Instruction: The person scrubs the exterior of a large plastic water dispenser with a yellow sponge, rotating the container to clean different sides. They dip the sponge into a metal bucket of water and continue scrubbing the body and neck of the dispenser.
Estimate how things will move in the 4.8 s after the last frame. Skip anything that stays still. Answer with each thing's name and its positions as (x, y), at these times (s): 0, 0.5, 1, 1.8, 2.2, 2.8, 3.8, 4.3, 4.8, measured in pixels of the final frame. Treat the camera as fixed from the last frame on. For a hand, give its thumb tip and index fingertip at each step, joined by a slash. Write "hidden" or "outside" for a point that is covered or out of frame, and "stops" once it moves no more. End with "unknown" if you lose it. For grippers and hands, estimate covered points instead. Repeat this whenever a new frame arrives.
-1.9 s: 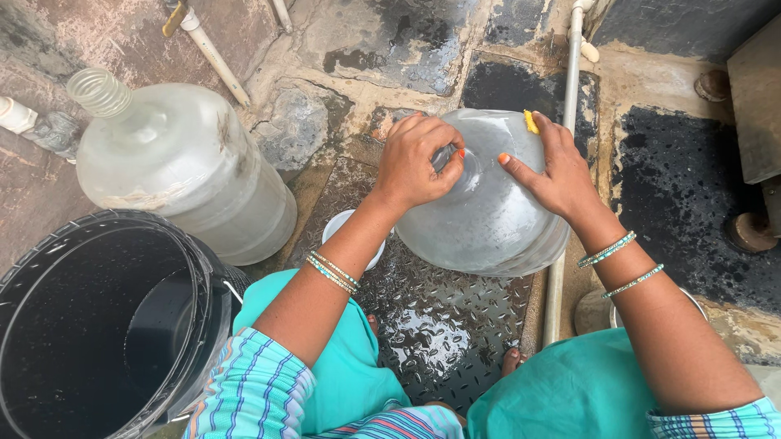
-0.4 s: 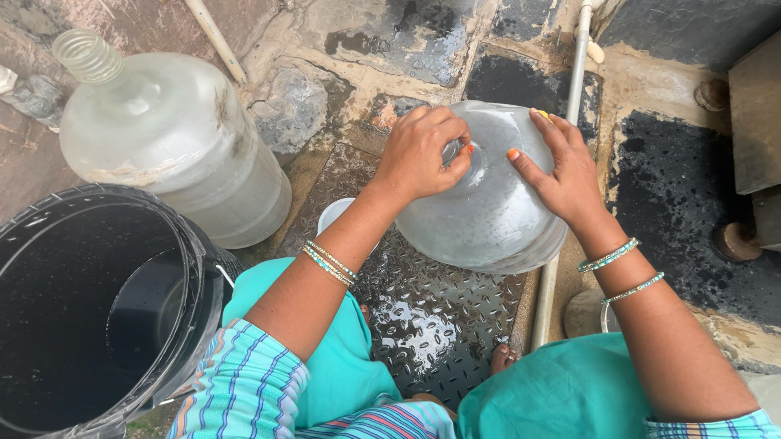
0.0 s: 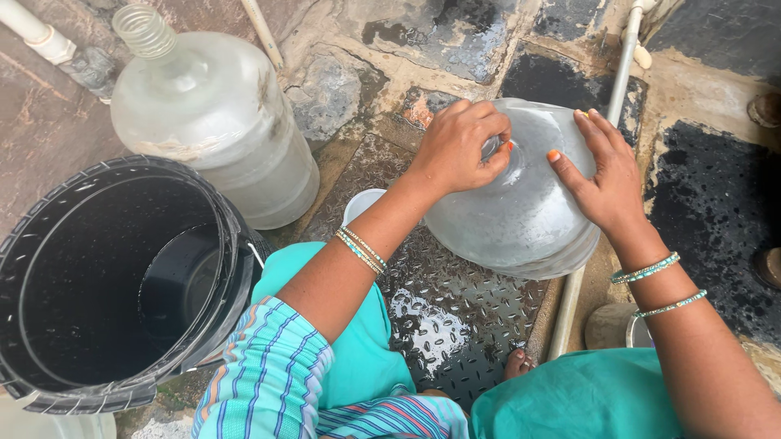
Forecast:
large translucent grey water jug: (512, 190) (515, 193) (505, 192) (520, 179) (515, 172) (521, 168) (506, 166) (564, 156) (581, 184)
yellow sponge: (583, 115) hidden hidden hidden hidden (601, 117) hidden hidden hidden
white plastic measuring mug: (367, 213) (367, 213) (367, 213) (373, 213) (336, 170) stops
left hand: (501, 148)/(499, 141) (501, 146)/(497, 138) (491, 123)/(496, 126) (383, 234)/(384, 234) (350, 192)/(352, 193) (381, 212)/(370, 204) (559, 305)/(557, 300) (631, 349)/(649, 329) (620, 331)/(650, 323)
right hand: (549, 159)/(579, 117) (550, 160)/(586, 115) (549, 158)/(587, 113) (571, 153)/(607, 114) (568, 152)/(603, 115) (579, 151)/(613, 116) (583, 147)/(596, 139) (623, 164)/(682, 135) (637, 182)/(686, 159)

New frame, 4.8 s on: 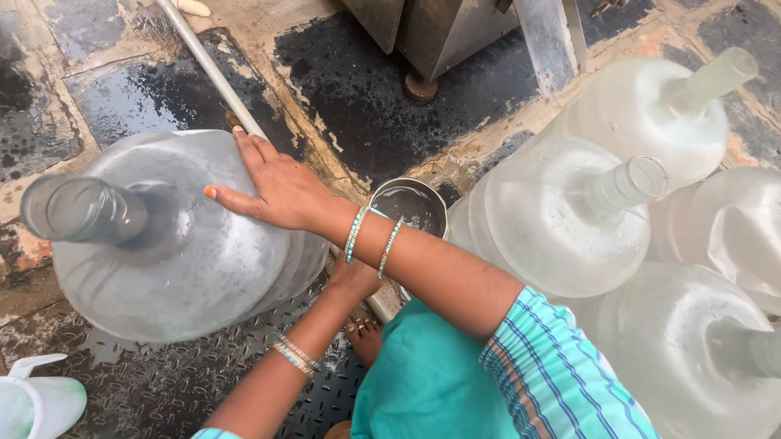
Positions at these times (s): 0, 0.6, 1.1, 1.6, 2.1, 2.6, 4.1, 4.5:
large translucent grey water jug: (185, 238) (226, 269) (190, 299) (181, 293) (167, 291) (153, 302) (162, 305) (163, 305)
yellow sponge: hidden hidden (182, 206) (178, 194) (154, 202) (178, 197) (156, 206) (159, 208)
left hand: (378, 258)/(385, 233) (181, 314)/(161, 270) (122, 272)/(48, 220) (155, 291)/(84, 254) (193, 282)/(120, 238) (192, 287)/(148, 244) (183, 302)/(131, 227) (175, 305)/(130, 229)
right hand: (215, 197)/(243, 131) (237, 211)/(224, 167) (203, 249)/(156, 228) (183, 244)/(145, 225) (181, 230)/(159, 216) (167, 190)/(170, 192) (202, 198)/(178, 189) (199, 200)/(174, 187)

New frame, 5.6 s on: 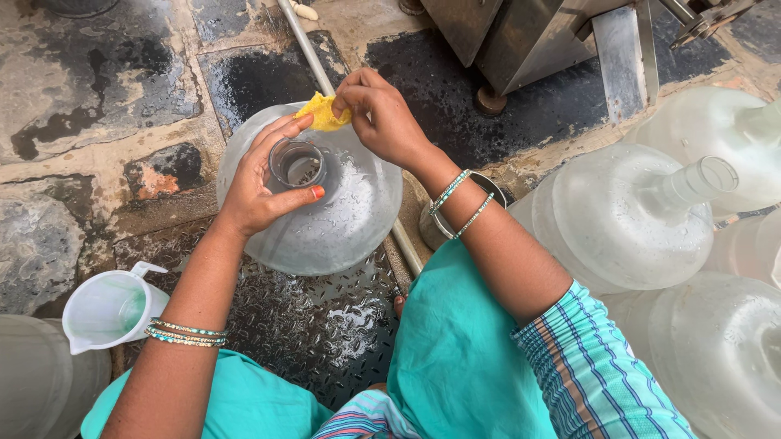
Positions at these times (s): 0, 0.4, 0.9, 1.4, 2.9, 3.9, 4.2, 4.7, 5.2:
large translucent grey water jug: (310, 193) (311, 194) (306, 191) (301, 181) (297, 198) (257, 188) (265, 201) (280, 191) (305, 171)
yellow sponge: (323, 113) (324, 117) (319, 123) (434, 129) (347, 157) (284, 191) (281, 133) (319, 132) (246, 209)
left hand: (319, 198)/(305, 124) (319, 198)/(303, 126) (317, 196)/(301, 117) (314, 184)/(298, 121) (314, 190)/(297, 144) (256, 173)/(231, 142) (271, 201)/(255, 162) (308, 177)/(279, 143) (343, 176)/(323, 130)
right hand: (358, 113)/(341, 114) (359, 118)/(342, 114) (334, 154)/(343, 140) (429, 125)/(447, 130) (351, 147)/(353, 121) (303, 259)/(280, 206) (300, 166)/(280, 151) (317, 194)/(308, 152) (268, 274)/(251, 216)

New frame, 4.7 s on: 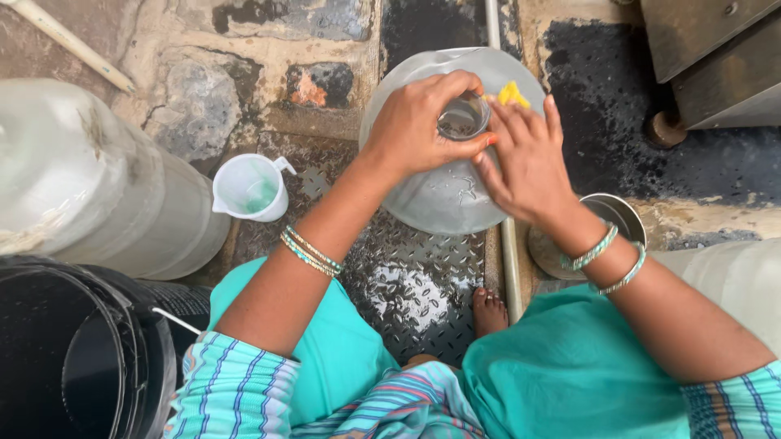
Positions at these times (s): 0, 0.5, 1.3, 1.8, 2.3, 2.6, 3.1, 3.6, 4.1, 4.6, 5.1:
large translucent grey water jug: (451, 144) (485, 133) (463, 133) (449, 149) (411, 139) (398, 142) (398, 148) (405, 159) stops
yellow sponge: (512, 98) (398, 148) (465, 141) (508, 74) (455, 128) (449, 131) (452, 124) (462, 110) (509, 186) (470, 148) (517, 172)
left hand: (487, 140)/(475, 94) (522, 154)/(528, 97) (481, 84)/(476, 37) (446, 67)/(422, 40) (377, 53)/(355, 34) (342, 54)/(314, 47) (338, 67)/(317, 59) (337, 82)/(321, 73) (328, 85)/(308, 78) (322, 87)/(302, 79) (316, 84)/(301, 76)
right hand: (478, 160)/(486, 114) (391, 218)/(400, 156) (454, 194)/(452, 147) (521, 92)/(507, 76) (441, 207)/(444, 139) (441, 207)/(455, 133) (449, 193)/(458, 128) (490, 134)/(464, 104) (512, 199)/(512, 181) (471, 198)/(470, 158) (517, 170)/(506, 159)

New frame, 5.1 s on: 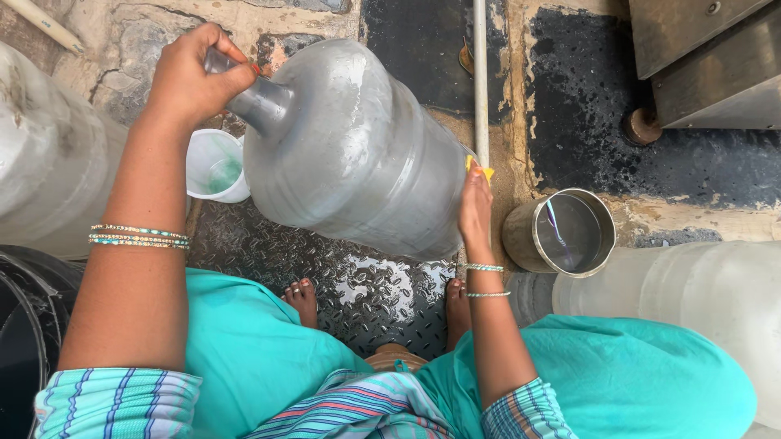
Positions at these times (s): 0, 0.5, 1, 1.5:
yellow sponge: (480, 169) (461, 142) (492, 179) (491, 165)
left hand: (251, 73)/(234, 63) (257, 82)/(236, 71) (252, 66)/(231, 62) (253, 71)/(236, 79)
right hand: (477, 168)/(471, 155) (474, 146)/(462, 137) (508, 169)/(497, 179) (500, 165)/(488, 165)

